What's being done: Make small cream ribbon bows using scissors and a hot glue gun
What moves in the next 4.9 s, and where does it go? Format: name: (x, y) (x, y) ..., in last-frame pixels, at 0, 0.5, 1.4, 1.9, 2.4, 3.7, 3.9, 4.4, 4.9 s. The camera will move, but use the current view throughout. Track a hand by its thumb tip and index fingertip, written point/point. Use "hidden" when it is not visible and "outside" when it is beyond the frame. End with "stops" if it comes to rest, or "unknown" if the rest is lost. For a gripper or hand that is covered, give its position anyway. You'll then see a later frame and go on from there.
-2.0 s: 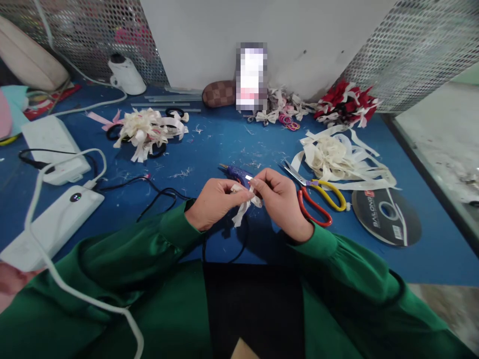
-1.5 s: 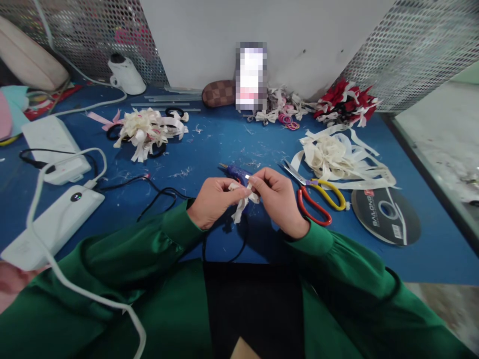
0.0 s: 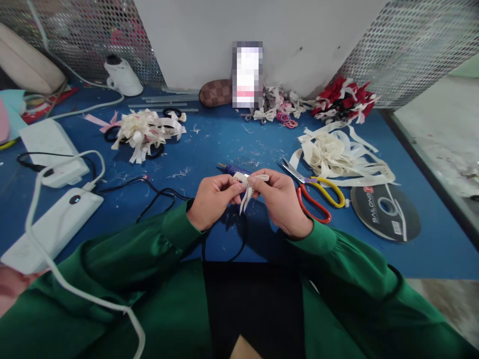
left hand: (249, 185)/(241, 199) (245, 177)/(244, 183) (247, 178)/(242, 184) (244, 177)/(240, 184) (244, 182)/(240, 186) (248, 186)/(240, 191) (248, 183)/(241, 191) (245, 176)/(241, 192) (242, 177)/(236, 186)
right hand: (247, 178)/(249, 184) (243, 177)/(245, 185) (234, 188)/(236, 198) (234, 187)/(237, 203) (236, 201)/(234, 207) (242, 177)/(252, 189) (243, 175)/(246, 188) (245, 174)/(252, 187) (233, 186)/(237, 191)

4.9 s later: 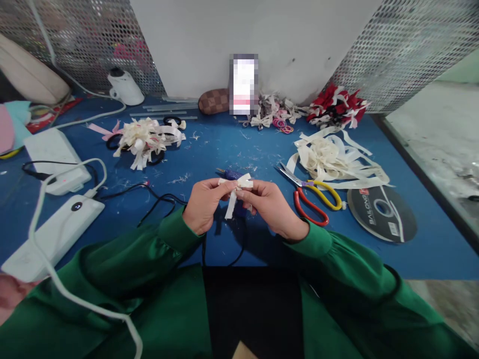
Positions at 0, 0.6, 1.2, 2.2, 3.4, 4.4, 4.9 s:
cream ribbon bow: (237, 187) (240, 200) (239, 211) (221, 187) (228, 186) stops
blue hot glue gun: (232, 177) (232, 177) (232, 177) (272, 166) (256, 196) (256, 196) (253, 194)
left hand: (240, 181)/(235, 191) (249, 192)/(239, 202) (245, 205)/(244, 202) (225, 179)/(225, 193) (228, 187)/(234, 190) stops
right hand: (232, 191)/(236, 196) (260, 169)/(261, 176) (257, 195)/(253, 194) (272, 176)/(267, 178) (260, 219)/(256, 210) (260, 219)/(257, 213) (258, 214)/(255, 213)

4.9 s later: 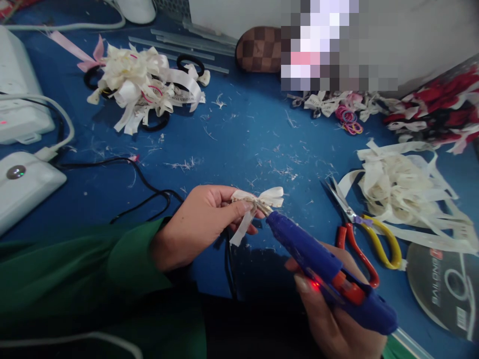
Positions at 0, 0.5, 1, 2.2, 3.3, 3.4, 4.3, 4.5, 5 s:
cream ribbon bow: (256, 202) (256, 202) (256, 203) (256, 202) (255, 202) (255, 202) (253, 206) (256, 208) (258, 212)
blue hot glue gun: (323, 267) (324, 267) (324, 267) (322, 270) (344, 273) (371, 273) (305, 214) stops
left hand: (256, 204)/(265, 213) (258, 205)/(266, 211) (257, 204)/(266, 210) (258, 205)/(266, 212) (258, 205)/(262, 214) (259, 202)/(263, 211) (260, 206)/(257, 209) (260, 210)/(258, 213) (264, 216)/(260, 224)
right hand: (298, 269)/(292, 264) (299, 266)/(293, 259) (300, 267)/(296, 254) (297, 270)/(293, 263) (303, 277)/(298, 259) (328, 278)/(314, 264) (332, 215)/(321, 224) (399, 170)/(382, 174) (361, 118)/(351, 116)

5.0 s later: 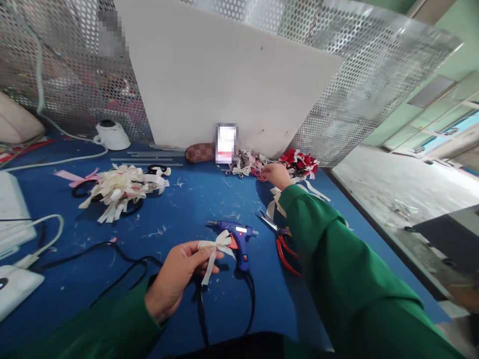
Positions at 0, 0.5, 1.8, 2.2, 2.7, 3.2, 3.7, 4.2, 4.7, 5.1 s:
cream ribbon bow: (217, 246) (217, 247) (230, 250) (233, 254) (234, 258) stops
small pink hair elastic: hidden hidden (258, 269) (238, 266) (237, 269) (236, 273) (235, 272) (235, 270) (232, 275) (232, 275)
left hand: (219, 246)/(222, 256) (219, 246)/(222, 256) (233, 252)/(236, 253) (238, 256)/(238, 253) (238, 261)/(237, 251) (240, 266)/(238, 259) (233, 261)/(239, 261) (232, 260)/(238, 263) (233, 258)/(234, 269) (234, 260)/(233, 271)
right hand: (266, 174)/(262, 174) (262, 172)/(261, 175) (262, 258)/(258, 259) (245, 259)/(244, 268) (243, 258)/(244, 268) (242, 262)/(242, 269) (241, 263)/(241, 270) (241, 261)/(244, 244) (239, 267)/(241, 250) (242, 266)/(241, 250)

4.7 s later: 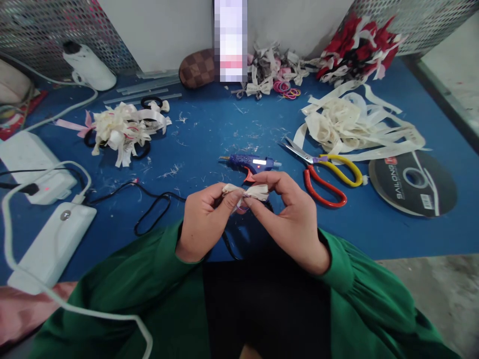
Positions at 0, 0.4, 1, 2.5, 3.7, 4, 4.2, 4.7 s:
right hand: (251, 198)/(253, 181) (254, 197)/(251, 180) (255, 197)/(253, 181) (373, 178)/(362, 175) (251, 201)/(252, 200) (254, 199)/(251, 200) (254, 199)/(249, 200) (256, 195)/(259, 197)

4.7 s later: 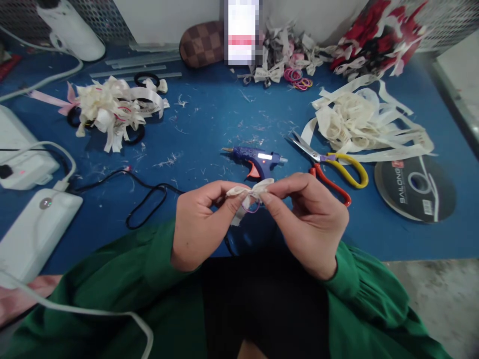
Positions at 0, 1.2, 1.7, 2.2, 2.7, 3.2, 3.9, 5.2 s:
cream ribbon bow: (251, 192) (249, 192) (248, 191) (248, 183) (249, 185) (251, 192) (251, 192) (247, 185)
small pink hair elastic: (252, 206) (252, 202) (250, 201) (250, 194) (250, 196) (249, 206) (249, 206) (249, 196)
left hand: (249, 190)/(252, 194) (246, 188)/(248, 192) (245, 187)/(246, 190) (246, 177)/(248, 182) (248, 183)/(249, 186) (252, 188)/(249, 193) (258, 192)/(250, 196) (248, 183)/(245, 186)
right hand: (264, 193)/(268, 196) (349, 163)/(350, 161) (378, 178)/(371, 176) (350, 163)/(342, 159) (259, 187)/(255, 186) (260, 192)/(257, 197) (258, 190)/(256, 194) (253, 192)/(255, 199)

